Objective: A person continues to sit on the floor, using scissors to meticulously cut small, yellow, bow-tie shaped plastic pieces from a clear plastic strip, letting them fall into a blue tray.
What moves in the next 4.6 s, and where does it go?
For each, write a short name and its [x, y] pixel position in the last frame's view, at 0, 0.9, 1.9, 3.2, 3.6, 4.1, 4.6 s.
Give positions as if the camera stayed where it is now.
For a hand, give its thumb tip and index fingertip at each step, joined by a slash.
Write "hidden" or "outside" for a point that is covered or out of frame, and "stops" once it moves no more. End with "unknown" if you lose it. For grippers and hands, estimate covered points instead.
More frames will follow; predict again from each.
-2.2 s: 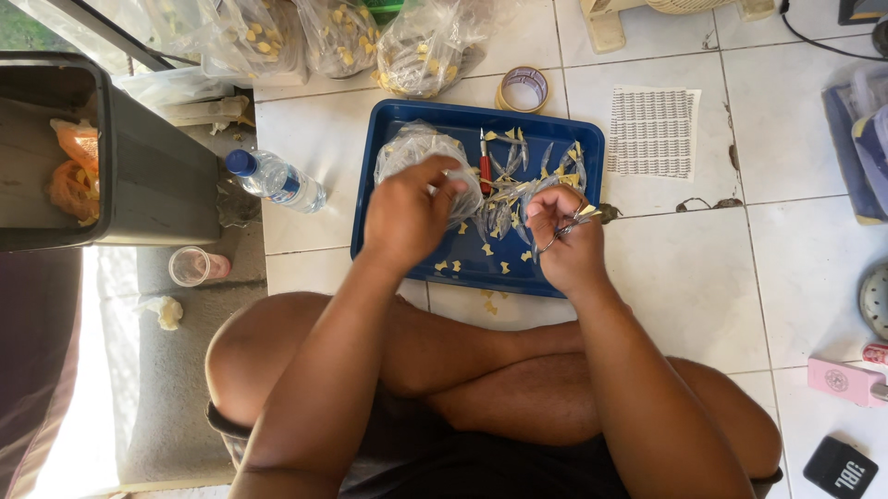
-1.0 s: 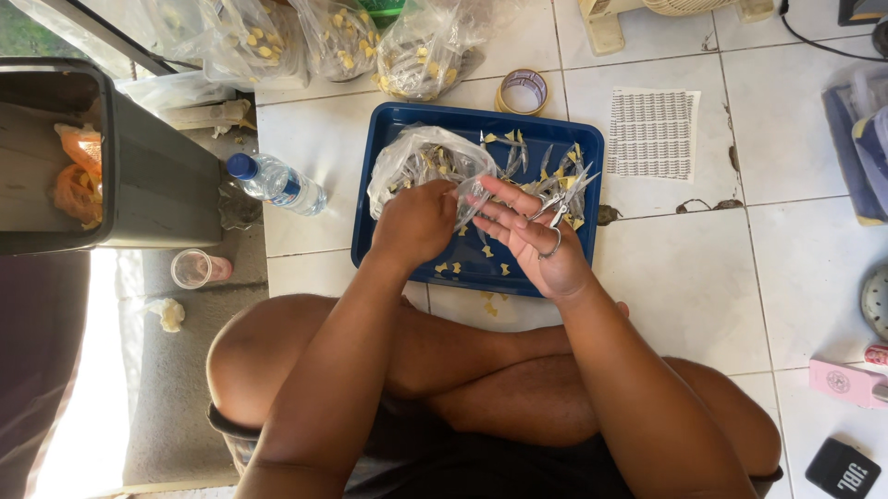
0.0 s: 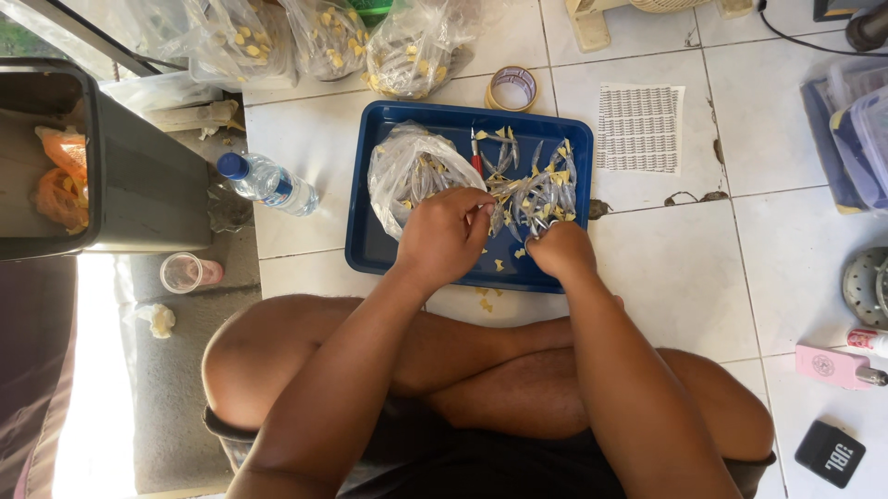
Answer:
small metal scissors: [538, 229] [537, 251] [527, 254] [527, 254] [529, 254] [525, 254] [521, 258]
clear plastic strip with yellow tip: [486, 207] [509, 209] [516, 218] [515, 218] [517, 221] [514, 220] [508, 222]
left hand: [485, 207]/[493, 203] [514, 224]/[515, 211] [518, 232]/[519, 218] [516, 231]/[519, 219] [520, 236]/[521, 224] [511, 232]/[515, 222] [504, 232]/[508, 223]
right hand: [528, 241]/[545, 247] [509, 253]/[509, 267] [499, 261]/[520, 276] [501, 267]/[523, 283] [502, 273]/[524, 283] [499, 265]/[519, 281] [493, 273]/[514, 287]

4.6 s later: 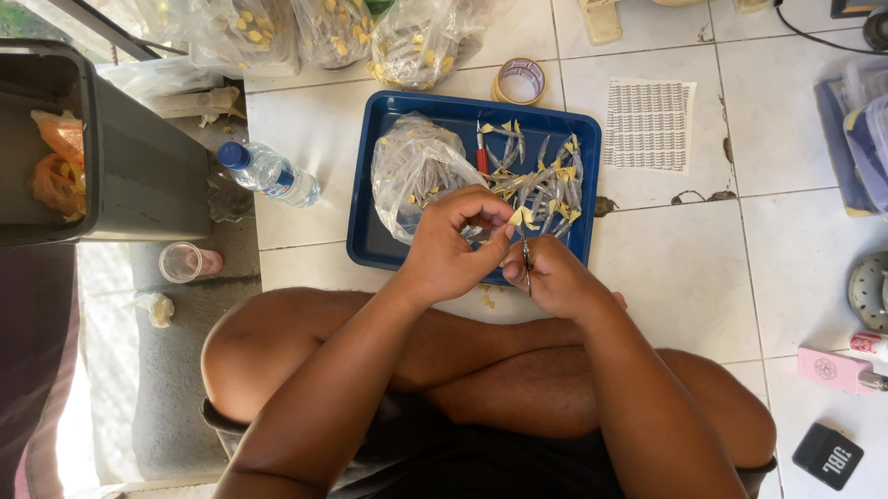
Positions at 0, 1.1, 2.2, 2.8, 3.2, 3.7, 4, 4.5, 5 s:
small metal scissors: [526, 255] [529, 259] [525, 263] [523, 268] [521, 270] [537, 256] [570, 264] [558, 259] [566, 250]
clear plastic strip with yellow tip: [515, 219] [517, 225] [505, 231] [500, 235] [499, 235] [501, 238] [507, 240] [508, 238] [511, 224]
left hand: [510, 229]/[514, 220] [514, 226]/[515, 223] [507, 232]/[499, 230] [505, 233]/[499, 232] [505, 233]/[499, 232] [506, 237]/[498, 236] [511, 240]/[503, 241] [515, 239]/[507, 242] [514, 229]/[514, 225]
right hand: [497, 270]/[518, 284] [504, 282]/[532, 294] [507, 293]/[535, 299] [500, 299]/[538, 299] [487, 291]/[527, 304] [495, 256]/[509, 267] [516, 240]/[517, 236] [520, 225]/[518, 236] [531, 216]/[528, 228]

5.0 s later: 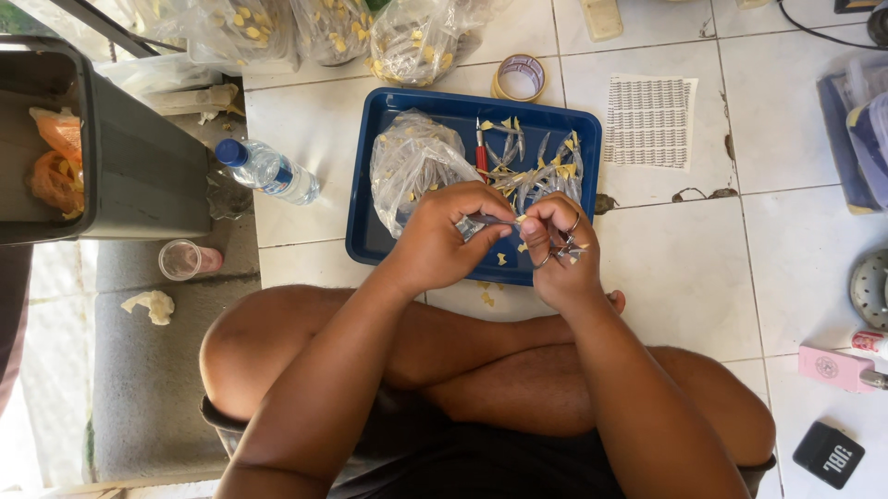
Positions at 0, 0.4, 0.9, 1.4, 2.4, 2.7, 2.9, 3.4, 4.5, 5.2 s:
small metal scissors: [566, 248] [578, 197] [513, 243] [516, 238] [570, 234] [571, 263] [538, 271] [530, 267] stops
clear plastic strip with yellow tip: [511, 222] [566, 197] hidden hidden hidden hidden hidden hidden hidden hidden
left hand: [513, 226]/[513, 223] [447, 208]/[464, 203] [435, 217]/[438, 196] [447, 199]/[453, 188] [528, 248]/[538, 220] [523, 237]/[524, 223] [525, 235]/[524, 221] [529, 240]/[529, 227] [527, 244]/[527, 232] [517, 242]/[515, 233]
right hand: [530, 214]/[528, 225] [558, 197]/[560, 200] [506, 255]/[516, 230] [519, 248]/[516, 235] [540, 237]/[544, 226] [534, 260]/[535, 262] [506, 272]/[517, 290] [505, 272]/[511, 291] [505, 275]/[529, 297] [505, 277]/[528, 301]

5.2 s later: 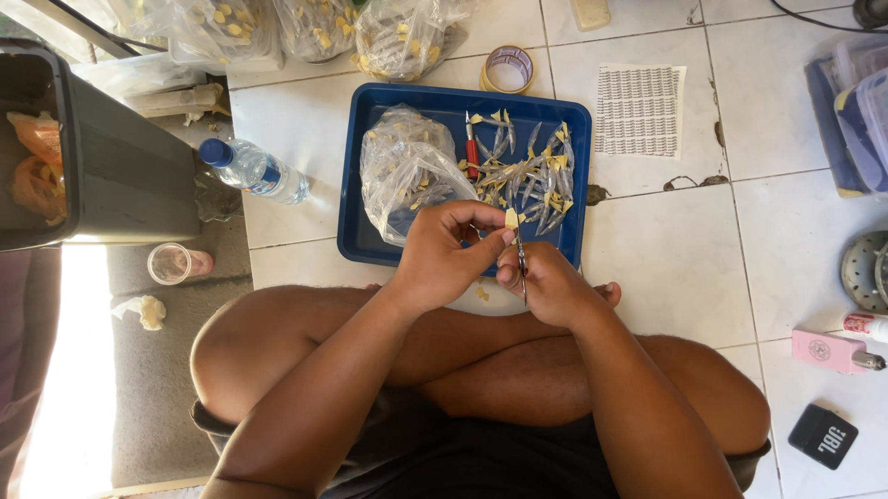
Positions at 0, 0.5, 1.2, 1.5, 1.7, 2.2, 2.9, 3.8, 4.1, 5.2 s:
small metal scissors: [520, 255] [519, 257] [518, 259] [517, 258] [518, 256] [520, 257] [524, 259] [516, 271] stops
clear plastic strip with yellow tip: [508, 219] [505, 218] [502, 221] [502, 222] [503, 222] [503, 224] [509, 228] [485, 234] [486, 237] [487, 241]
left hand: [509, 235]/[506, 225] [504, 230]/[506, 223] [500, 225]/[501, 222] [499, 223]/[509, 221] [499, 220]/[510, 223] [500, 220]/[508, 223] [504, 225]/[511, 229] [495, 247]/[477, 223] [498, 253]/[476, 226] [498, 254]/[473, 229]
right hand: [498, 270]/[522, 294] [492, 266]/[514, 289] [496, 270]/[524, 295] [495, 270]/[527, 299] [491, 269]/[526, 298] [493, 268]/[525, 295] [502, 280]/[530, 295] [487, 293]/[530, 310] [490, 298]/[528, 313] [491, 305]/[526, 313]

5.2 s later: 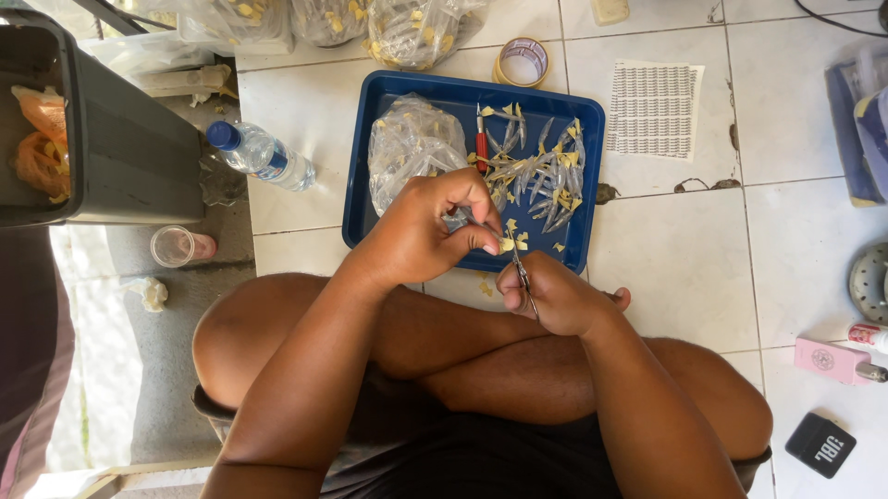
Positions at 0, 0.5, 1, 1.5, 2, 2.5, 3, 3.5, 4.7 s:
small metal scissors: [522, 273] [517, 274] [574, 265] [575, 260] [590, 210] [545, 219] [555, 208] [581, 219] [540, 248]
clear plastic strip with yellow tip: [498, 237] [498, 242] [504, 247] [513, 238] [559, 208] hidden hidden hidden hidden
clear plastic strip with yellow tip: hidden hidden hidden hidden hidden hidden hidden [495, 217] [532, 210]
left hand: [508, 251]/[484, 225] [510, 253]/[483, 229] [508, 252]/[490, 230] [519, 240]/[495, 226] [450, 209]/[457, 195] [444, 218]/[456, 216] [465, 204]/[469, 207] [508, 225]/[500, 202] [535, 234]/[533, 210]
right hand: [498, 302]/[533, 311] [488, 293]/[528, 314] [514, 246]/[512, 246] [522, 233]/[523, 236] [557, 196]/[557, 201] [536, 231]/[555, 214] [535, 212]/[533, 202] [529, 220]/[512, 209] [508, 251]/[518, 262]

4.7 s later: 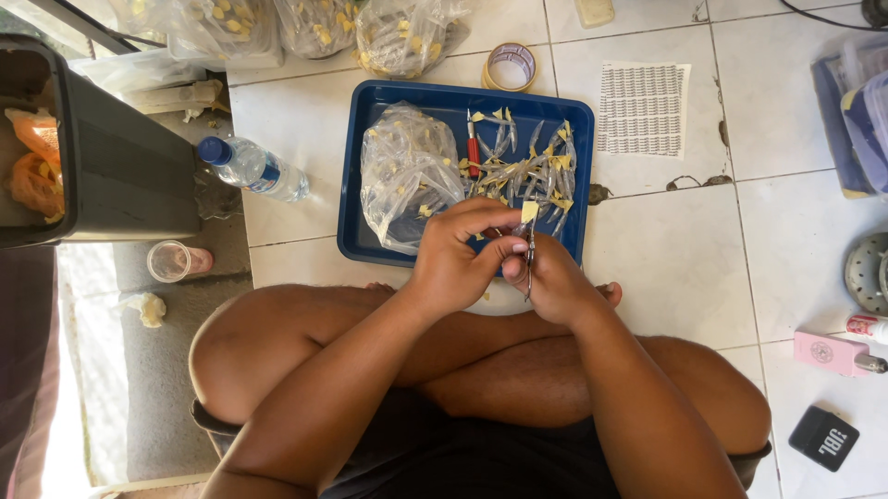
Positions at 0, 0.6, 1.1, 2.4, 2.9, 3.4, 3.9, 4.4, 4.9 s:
small metal scissors: [531, 252] [532, 253] [531, 250] [531, 250] [527, 255] [517, 260] [508, 264] stops
clear plastic strip with yellow tip: [522, 215] [521, 216] [520, 215] [515, 216] [502, 217] [480, 214] stops
left hand: [526, 238]/[523, 214] [526, 238]/[525, 215] [523, 236]/[522, 212] [509, 230]/[519, 214] [496, 220]/[503, 210] [493, 225]/[482, 166] [487, 214]/[487, 167] [486, 217]/[494, 172] [487, 222]/[498, 173]
right hand: [499, 256]/[511, 266] [499, 268]/[516, 270] [495, 259]/[518, 271] [507, 263]/[529, 287] [499, 270]/[530, 292] [490, 279]/[526, 301] [483, 278]/[514, 303] [476, 281]/[510, 306] [478, 283]/[514, 304]

